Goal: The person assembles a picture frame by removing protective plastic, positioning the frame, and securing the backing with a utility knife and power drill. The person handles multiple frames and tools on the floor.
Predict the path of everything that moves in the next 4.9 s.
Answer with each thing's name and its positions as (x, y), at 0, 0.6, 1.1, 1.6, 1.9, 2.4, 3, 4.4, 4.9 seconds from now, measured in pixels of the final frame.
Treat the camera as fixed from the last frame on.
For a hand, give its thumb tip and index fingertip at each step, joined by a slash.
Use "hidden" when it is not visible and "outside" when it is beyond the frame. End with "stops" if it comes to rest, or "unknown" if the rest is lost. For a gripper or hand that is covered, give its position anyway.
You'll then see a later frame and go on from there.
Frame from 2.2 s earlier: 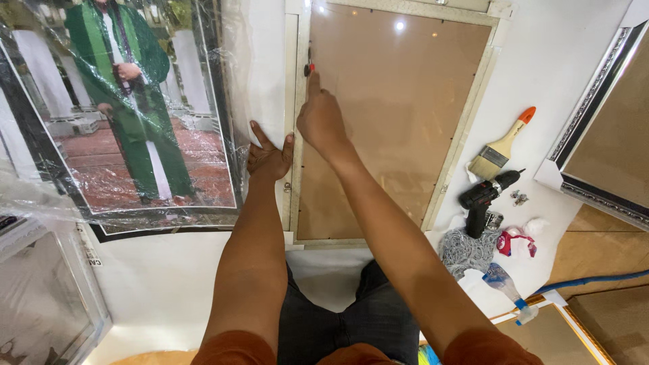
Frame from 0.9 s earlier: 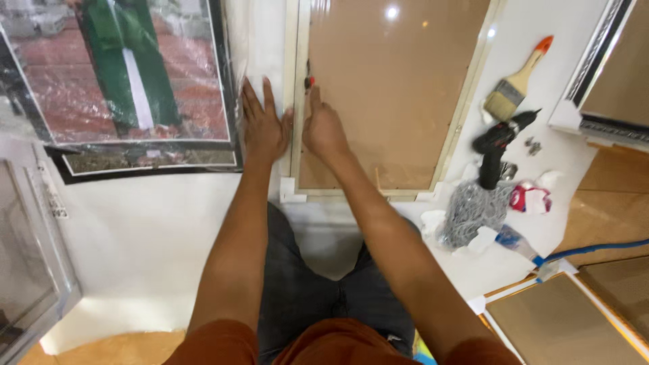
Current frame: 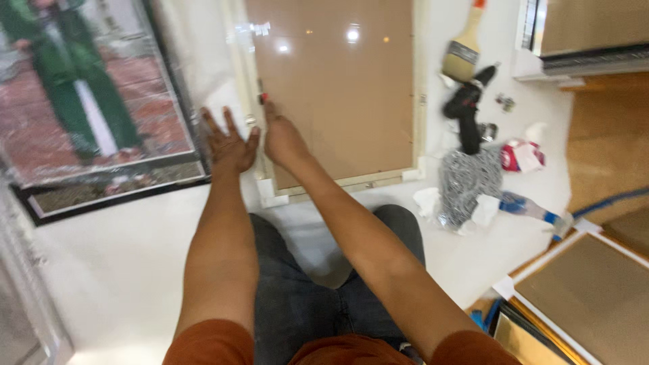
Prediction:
red utility knife: (266, 101) (268, 126) (278, 181) (281, 197) (281, 200) (324, 173) outside outside outside
left hand: (257, 128)/(222, 107) (256, 125)/(221, 106) (256, 123)/(222, 106) (255, 123)/(222, 105) (254, 121)/(221, 103) (257, 124)/(221, 104) (273, 45)/(194, 14) stops
right hand: (268, 130)/(270, 97) (275, 156)/(275, 125) (284, 209)/(283, 177) (286, 229)/(287, 195) (284, 232)/(287, 198) (335, 195)/(331, 166) outside outside outside

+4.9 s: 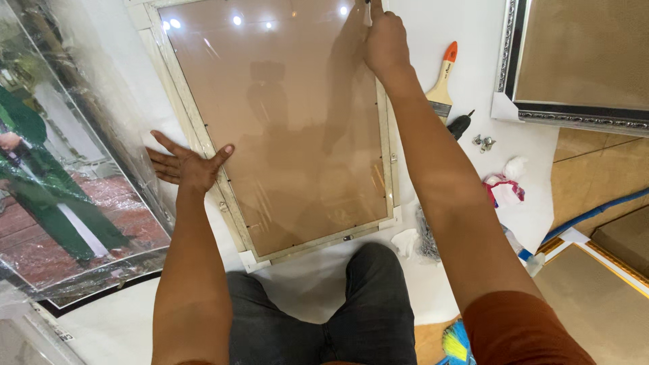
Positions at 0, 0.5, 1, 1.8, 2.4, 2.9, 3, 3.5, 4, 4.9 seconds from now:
red utility knife: (370, 4) (377, 29) (378, 54) (383, 104) (385, 131) (386, 158) (387, 162) (387, 174) (379, 178) (386, 232)
left hand: (233, 145)/(149, 135) (232, 147)/(149, 137) (232, 149)/(150, 138) (232, 151)/(149, 140) (230, 151)/(146, 141) (228, 152)/(145, 141) (227, 153)/(144, 140) (287, 172)/(240, 144) (327, 198)/(317, 156) (324, 195)/(315, 153)
right hand: (373, 37)/outside (386, 61)/(385, 28) (387, 84)/(386, 52) (389, 133)/(389, 102) (390, 160)/(390, 129) (390, 185)/(392, 157) (392, 188)/(392, 161) (390, 196)/(390, 169) (383, 202)/(385, 176) (391, 254)/(389, 229)

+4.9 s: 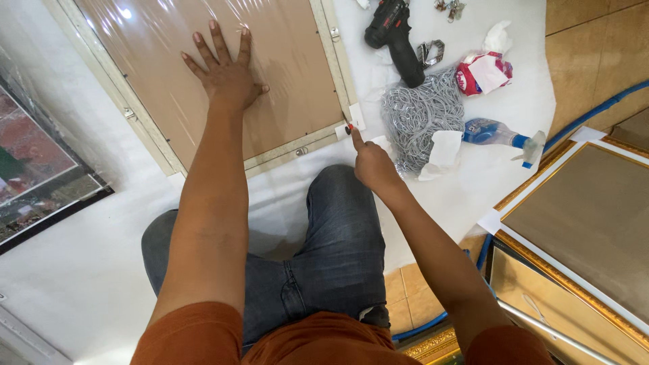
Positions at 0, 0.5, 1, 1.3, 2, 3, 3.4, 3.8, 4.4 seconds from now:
red utility knife: (352, 132) (352, 130) (360, 121) (322, 59) outside outside outside outside outside
left hand: (268, 89)/(244, 29) (267, 86)/(243, 27) (173, 65)/(91, 39) outside outside outside outside outside outside
right hand: (361, 158)/(355, 128) (360, 158)/(357, 127) (368, 135)/(368, 113) (323, 79)/(317, 57) outside outside outside outside outside

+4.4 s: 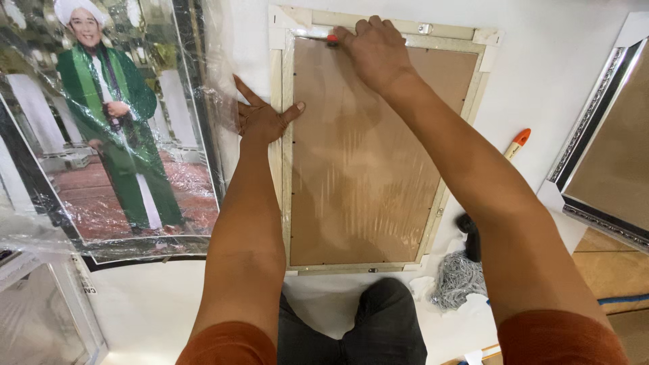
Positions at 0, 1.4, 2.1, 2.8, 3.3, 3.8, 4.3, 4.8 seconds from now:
red utility knife: (337, 39) (405, 43) (444, 46) (481, 50) (497, 51) (505, 53) (492, 57) (456, 83)
right hand: (355, 47)/(340, 29) (432, 54)/(410, 38) (471, 55)/(450, 44) (505, 63)/(486, 46) (522, 59)/(506, 48) (531, 65)/(514, 50) (482, 78)/(495, 61) (452, 89)/(477, 56)

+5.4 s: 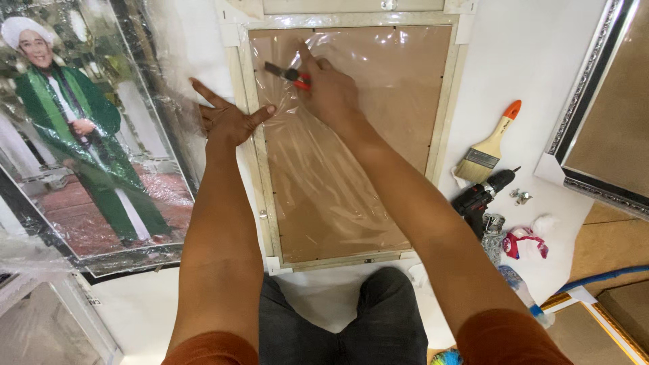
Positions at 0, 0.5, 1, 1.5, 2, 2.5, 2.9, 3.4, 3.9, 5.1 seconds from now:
red utility knife: (297, 78) (325, 113) (351, 320) outside outside outside (402, 320) (380, 282) (415, 285) (412, 300)
clear plastic film: (343, 148) (349, 165) (343, 235) (356, 305) outside outside (353, 342) (340, 294) (349, 297) (355, 300)
left hand: (275, 107)/(190, 84) (271, 103)/(191, 82) (269, 143)/(206, 122) (330, 352)/(319, 329) outside outside outside/(332, 359) (324, 331)/(326, 318) (349, 307)/(337, 282) (377, 342)/(355, 313)
right hand: (305, 88)/(307, 47) (322, 122)/(328, 109) (345, 315)/(350, 307) outside outside outside (395, 330)/(401, 317) (377, 289)/(382, 279) (418, 286)/(419, 282) (416, 292)/(416, 281)

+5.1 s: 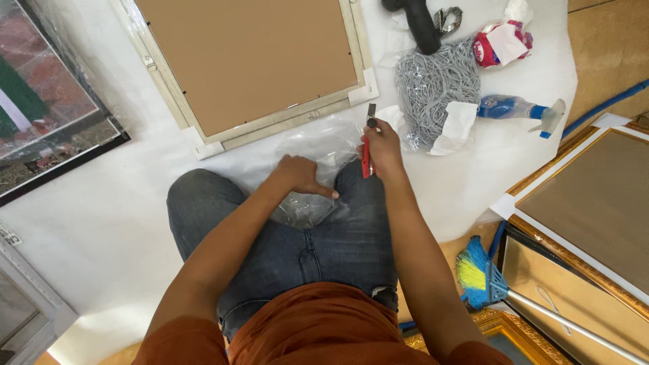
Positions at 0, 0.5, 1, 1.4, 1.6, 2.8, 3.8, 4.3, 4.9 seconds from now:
red utility knife: (367, 144) (386, 153) (377, 159) (333, 144) (327, 135) (323, 145) (350, 115) stops
clear plastic film: (309, 170) (310, 165) (299, 169) (287, 119) (284, 120) (272, 132) stops
left hand: (332, 197)/(306, 178) (334, 182)/(330, 175) (313, 146)/(310, 140) (276, 80)/(272, 67) (319, 146)/(320, 141) (204, 117)/(141, 135) stops
right hand: (366, 128)/(367, 120) (387, 135)/(385, 129) (376, 141)/(375, 137) (323, 133)/(323, 132) (320, 132)/(321, 126) (309, 123)/(312, 130) (326, 117)/(320, 109) (325, 117)/(319, 110) (327, 119)/(324, 114)

